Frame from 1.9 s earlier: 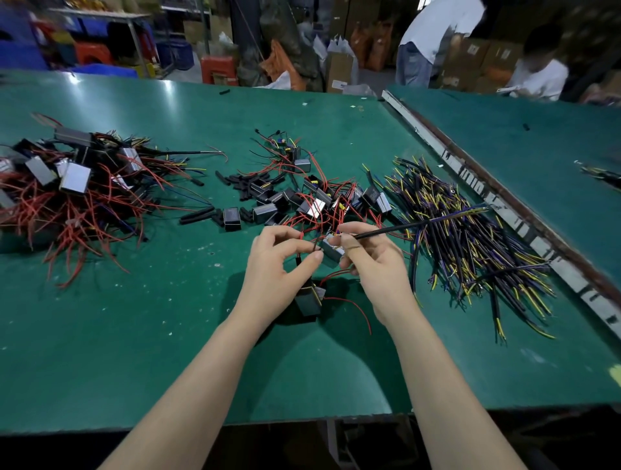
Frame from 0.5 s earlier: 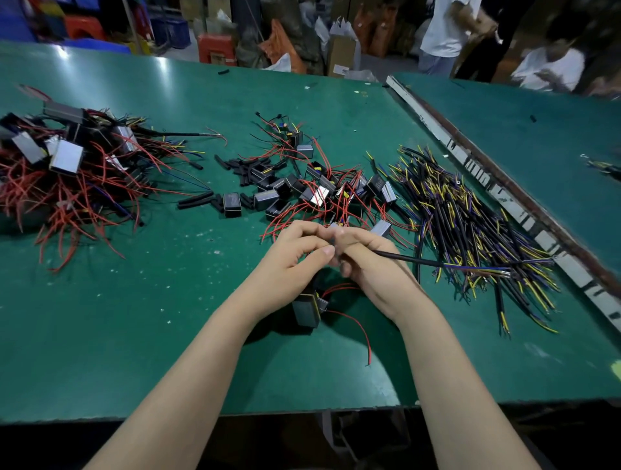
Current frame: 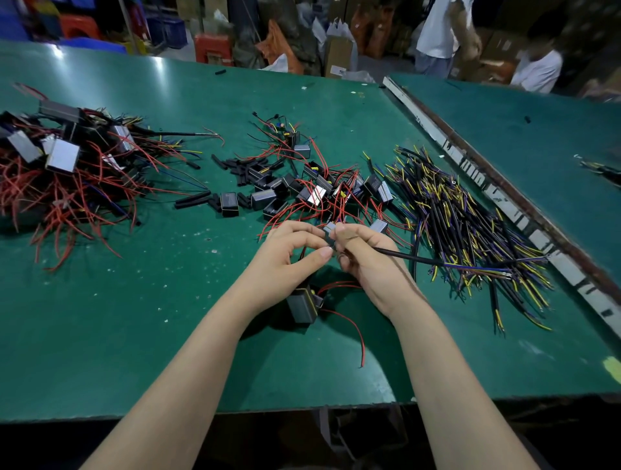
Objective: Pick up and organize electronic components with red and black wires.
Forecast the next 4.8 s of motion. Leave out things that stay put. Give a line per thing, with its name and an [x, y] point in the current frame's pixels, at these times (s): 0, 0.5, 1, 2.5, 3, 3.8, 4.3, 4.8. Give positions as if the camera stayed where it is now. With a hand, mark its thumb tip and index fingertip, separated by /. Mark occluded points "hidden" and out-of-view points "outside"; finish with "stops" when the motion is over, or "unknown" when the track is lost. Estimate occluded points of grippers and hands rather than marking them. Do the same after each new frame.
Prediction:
black sleeved cable with yellow and purple wires: [419, 259] [403, 278] [395, 287] [344, 318] [367, 312] [419, 266] [408, 309] [353, 328]
left hand: [331, 250]/[335, 251] [321, 246]/[318, 252] [322, 253]/[325, 257] [318, 244]/[322, 260] [323, 248]/[327, 267] [321, 246]/[327, 252] [326, 250]/[333, 259] [327, 247]/[332, 254]
right hand: [334, 227]/[325, 234] [327, 235]/[324, 243] [325, 234]/[326, 238] [332, 233]/[331, 235] [340, 240]/[324, 234] [335, 245]/[322, 260] [334, 247]/[330, 239] [337, 236]/[340, 241]

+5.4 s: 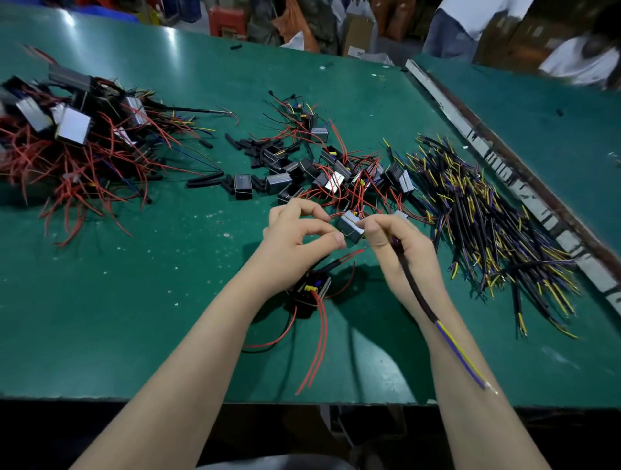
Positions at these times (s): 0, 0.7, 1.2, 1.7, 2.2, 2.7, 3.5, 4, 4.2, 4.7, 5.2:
black box module with red and black wires: [310, 289] [307, 294] [309, 291] [310, 288] [308, 294] [311, 289] [306, 300] [306, 296] [313, 292] [316, 292] [310, 302]
black sleeved cable with yellow and purple wires: [423, 303] [421, 312] [413, 319] [390, 323] [424, 284] [413, 312] [398, 287] [462, 263] [433, 306] [443, 313] [414, 271]
left hand: [343, 235]/[348, 244] [348, 248]/[353, 258] [341, 240]/[348, 249] [338, 241]/[340, 256] [344, 245]/[342, 250] [349, 235]/[355, 238] [350, 247]/[347, 253] [345, 236]/[345, 242] [351, 239]/[360, 239] [346, 244]/[356, 257] [347, 248]/[345, 255]
right hand: [368, 222]/[356, 223] [351, 235]/[355, 251] [350, 234]/[348, 222] [357, 239]/[349, 222] [346, 244]/[345, 253] [363, 224]/[362, 215] [355, 247]/[350, 253] [364, 237]/[352, 243] [364, 227]/[362, 217] [360, 237]/[356, 215] [354, 243]/[354, 253]

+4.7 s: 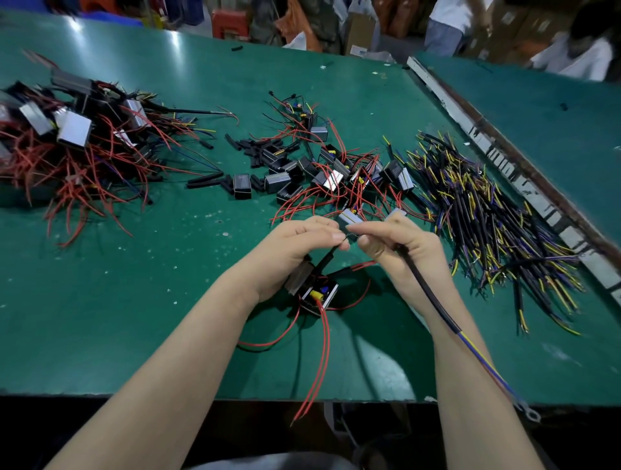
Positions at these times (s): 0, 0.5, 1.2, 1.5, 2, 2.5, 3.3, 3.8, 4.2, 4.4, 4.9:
black box module with red and black wires: [312, 289] [308, 299] [309, 288] [311, 291] [314, 289] [311, 286] [307, 282] [310, 275] [313, 277] [313, 276] [310, 281]
black sleeved cable with yellow and purple wires: [440, 308] [412, 267] [465, 252] [454, 252] [439, 264] [424, 279] [408, 193] [420, 210] [409, 213] [405, 214] [402, 214]
left hand: [342, 241]/[351, 254] [344, 245]/[342, 252] [342, 231]/[345, 234] [350, 236]/[341, 243] [350, 238]/[353, 242] [344, 232]/[342, 233] [342, 225]/[341, 230] [333, 219]/[351, 216] [340, 231]/[350, 211] [337, 223]/[349, 215] [334, 226]/[342, 223]
right hand: [357, 233]/[353, 212] [351, 240]/[352, 250] [414, 196]/[385, 197] [385, 203]/[357, 204] [358, 202]/[347, 205] [342, 232]/[349, 220] [347, 227]/[350, 224] [368, 220]/[383, 215] [356, 224]/[370, 219] [357, 222]/[371, 219] [354, 231]/[367, 224]

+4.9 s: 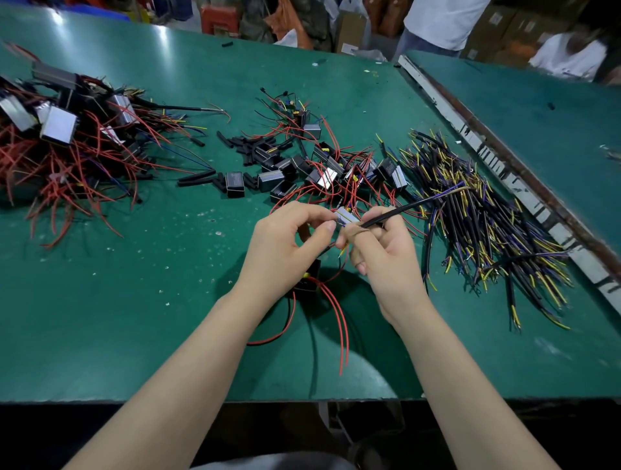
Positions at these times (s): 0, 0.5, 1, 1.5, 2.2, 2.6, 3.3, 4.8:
black box module with red and black wires: [306, 279] [301, 293] [304, 269] [299, 281] [297, 265] [289, 275] [299, 269] [297, 276]
black sleeved cable with yellow and purple wires: [398, 210] [356, 178] [391, 166] [305, 173] [368, 162] [287, 185] [362, 172] [379, 157]
left hand: [329, 223]/[337, 220] [337, 248]/[340, 245] [325, 213]/[332, 207] [333, 227]/[334, 230] [310, 204]/[317, 199] [321, 219]/[321, 230] [321, 214]/[324, 213] [324, 216]/[327, 206]
right hand: [349, 228]/[363, 221] [349, 235]/[348, 225] [339, 207]/[353, 195] [347, 214]/[326, 197] [316, 211]/[329, 194] [340, 199]/[315, 196] [328, 207]/[340, 192] [336, 213]/[346, 191]

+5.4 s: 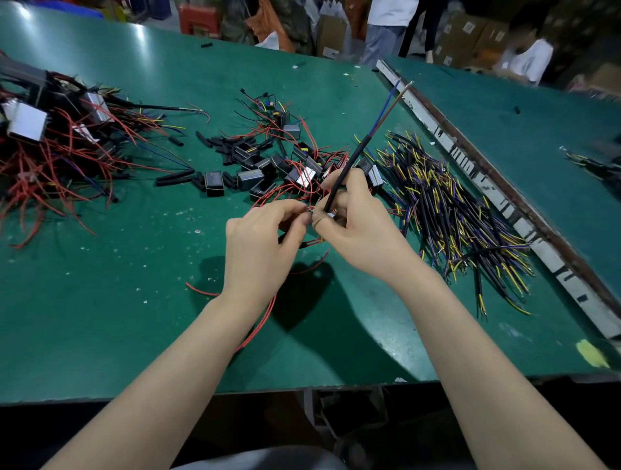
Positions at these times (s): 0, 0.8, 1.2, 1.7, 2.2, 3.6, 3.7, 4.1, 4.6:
black box module with red and black wires: [275, 272] [274, 272] [272, 273] [273, 276] [276, 276] [283, 274] [282, 276] [281, 283] [278, 282]
black sleeved cable with yellow and purple wires: [357, 152] [353, 145] [350, 140] [336, 141] [384, 159] [317, 153] [298, 161] [270, 171] [314, 155]
left hand: [305, 215]/[305, 207] [311, 215]/[316, 196] [309, 212]/[315, 214] [318, 218]/[321, 219] [314, 220]/[321, 223] [308, 216]/[314, 222] [311, 220]/[315, 227] [330, 243]/[333, 244] [323, 237]/[328, 243]
right hand: [313, 210]/[323, 189] [321, 207]/[330, 182] [318, 205]/[327, 176] [325, 208]/[330, 186] [326, 209]/[345, 200] [320, 217]/[322, 202] [319, 218]/[315, 206] [317, 230]/[312, 223] [316, 223]/[318, 212]

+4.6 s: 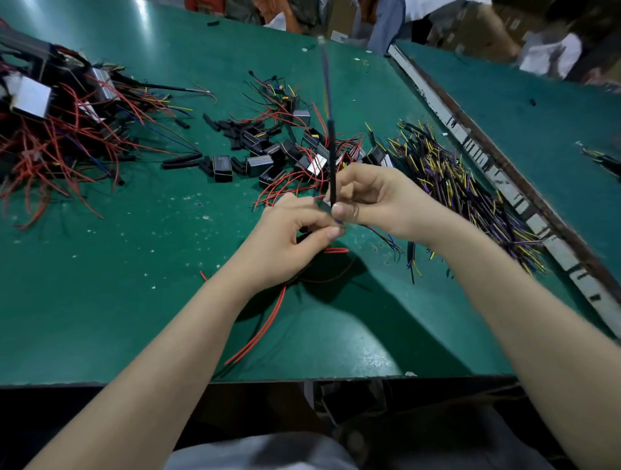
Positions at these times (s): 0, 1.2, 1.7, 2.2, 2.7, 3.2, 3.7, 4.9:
black box module with red and black wires: [290, 272] [306, 256] [309, 254] [310, 262] [305, 262] [301, 267] [299, 265] [299, 271]
black sleeved cable with yellow and purple wires: [332, 142] [360, 144] [357, 145] [362, 169] [374, 139] [391, 180] [403, 186] [419, 245]
left hand: [339, 228]/[342, 235] [314, 198]/[319, 197] [316, 195]/[324, 185] [316, 203]/[323, 200] [329, 205]/[336, 198] [343, 229]/[339, 225] [332, 214]/[330, 218] [351, 241]/[340, 236]
right hand: [331, 213]/[333, 203] [327, 190]/[339, 189] [326, 194]/[340, 189] [331, 205]/[339, 201] [343, 200]/[355, 195] [353, 202]/[361, 207] [354, 211]/[393, 189] [345, 223]/[344, 223]

